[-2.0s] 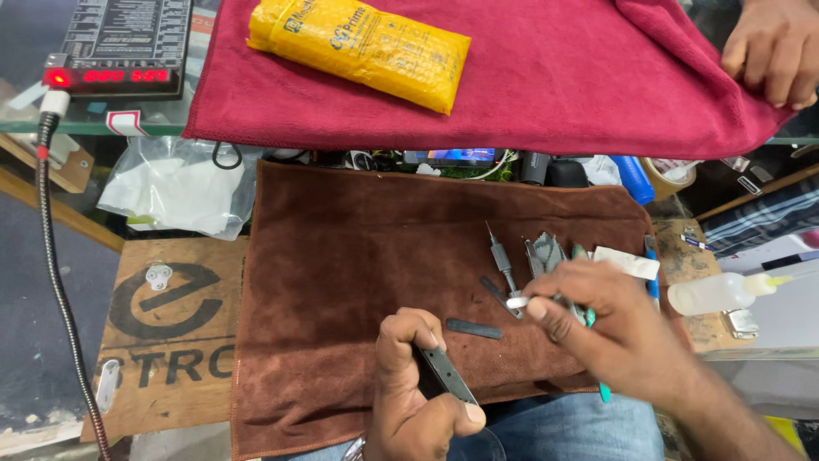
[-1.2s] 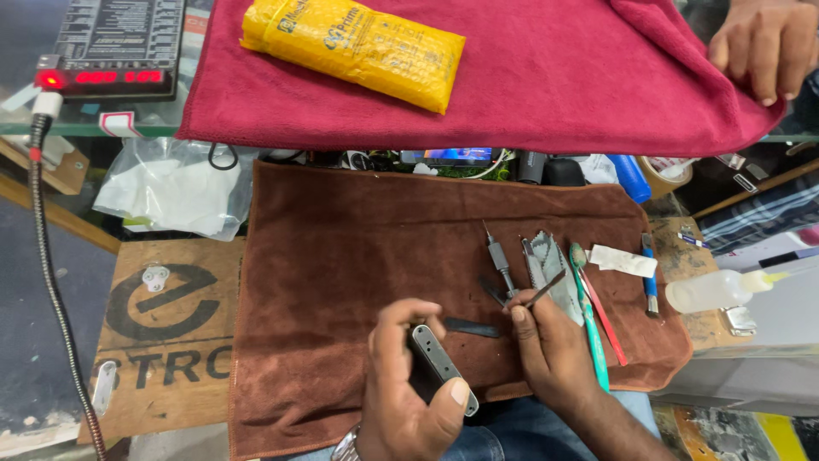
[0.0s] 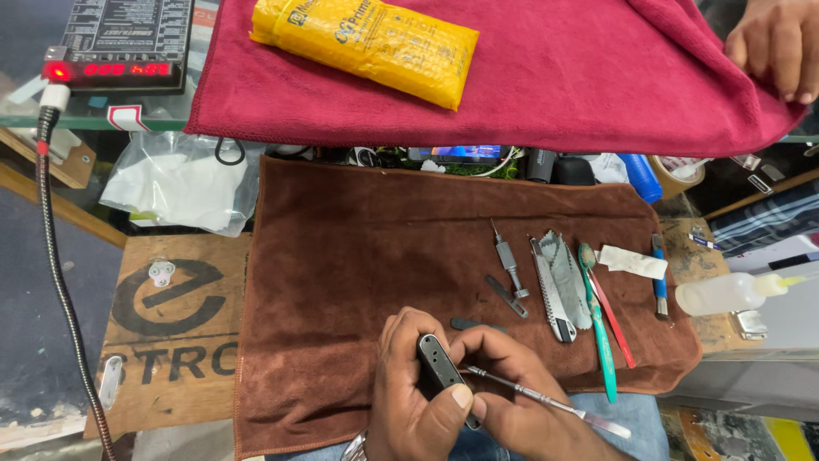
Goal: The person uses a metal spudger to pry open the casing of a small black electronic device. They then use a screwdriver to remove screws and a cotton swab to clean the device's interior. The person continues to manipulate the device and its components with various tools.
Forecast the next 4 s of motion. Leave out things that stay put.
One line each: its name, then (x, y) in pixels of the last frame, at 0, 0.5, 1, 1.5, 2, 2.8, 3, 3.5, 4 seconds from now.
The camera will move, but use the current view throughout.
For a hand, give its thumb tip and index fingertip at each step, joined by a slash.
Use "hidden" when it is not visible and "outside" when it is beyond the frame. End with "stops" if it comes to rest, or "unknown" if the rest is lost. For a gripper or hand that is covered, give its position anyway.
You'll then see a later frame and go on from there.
small black electronic device: (445, 374) (445, 378) (448, 385) (456, 384) (455, 368) (451, 370) (453, 373) (454, 354) (444, 346)
thin metal spudger: (544, 400) (533, 422) (529, 423) (538, 413) (578, 409) (534, 431) (522, 310) (547, 286) (541, 289)
left hand: (467, 390)/(443, 342) (462, 392)/(443, 357) (428, 353)/(441, 360) (444, 358)/(447, 352) (467, 390)/(445, 324) (481, 403)/(438, 321) (506, 412)/(425, 319) (518, 394)/(488, 378) (495, 397)/(478, 382)
right hand: (467, 405)/(443, 362) (471, 413)/(450, 368) (468, 417)/(450, 373) (467, 406)/(456, 369) (515, 377)/(472, 378) (463, 427)/(455, 386) (500, 362)/(491, 337) (533, 312)/(547, 291) (504, 298)/(515, 288)

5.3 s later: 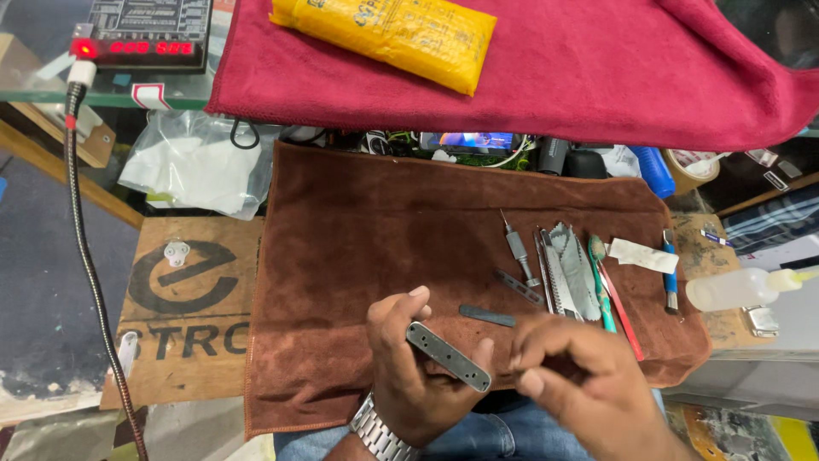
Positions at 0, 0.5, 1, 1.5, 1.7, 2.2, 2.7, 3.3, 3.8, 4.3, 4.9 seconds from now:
small black electronic device: (448, 357) (454, 356) (454, 349) (448, 345) (445, 348) (429, 347) (437, 347) (442, 337) (449, 335) stops
gray precision screwdriver: (516, 246) (516, 246) (516, 246) (516, 246) (516, 246) (526, 257) (568, 299) (590, 307) (576, 356) (537, 354) (534, 369)
left hand: (487, 347)/(420, 289) (492, 350)/(426, 285) (496, 349)/(426, 278) (491, 350)/(420, 272) (490, 356)/(420, 276) (467, 370)/(419, 308) (493, 385)/(406, 299) (510, 361)/(475, 356) (505, 356)/(485, 356) (511, 363)/(487, 351) (502, 356)/(479, 348)
right hand: (528, 380)/(527, 369) (503, 399)/(504, 380) (499, 382)/(497, 369) (505, 374)/(511, 336) (530, 303)/(540, 279) (532, 290)/(548, 281) (577, 298)/(592, 277) (573, 325)/(654, 248) (535, 380)/(653, 321) (520, 385)/(554, 310) (525, 406)/(550, 365)

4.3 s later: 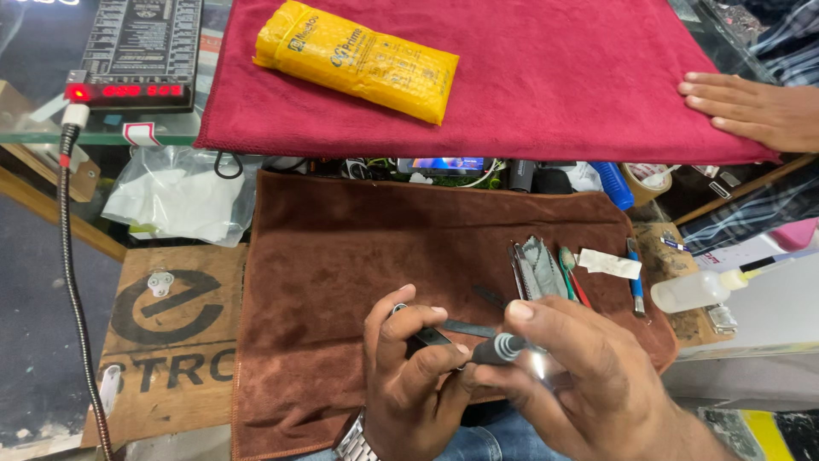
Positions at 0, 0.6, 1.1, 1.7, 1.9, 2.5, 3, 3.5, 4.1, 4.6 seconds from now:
gray precision screwdriver: (508, 348) (502, 362) (491, 355) (502, 350) (506, 350) (515, 343) (517, 342) (521, 339) (515, 355) (519, 345)
left hand: (488, 362)/(465, 352) (480, 356)/(457, 349) (481, 359)/(449, 337) stops
right hand: (497, 381)/(519, 305) (501, 398)/(520, 357) (535, 383)/(503, 355) (526, 381)/(490, 305) (512, 382)/(503, 326) (511, 372)/(505, 325) (520, 379)/(511, 313) (514, 372)/(510, 310) (507, 380)/(506, 330) (500, 373)/(507, 324)

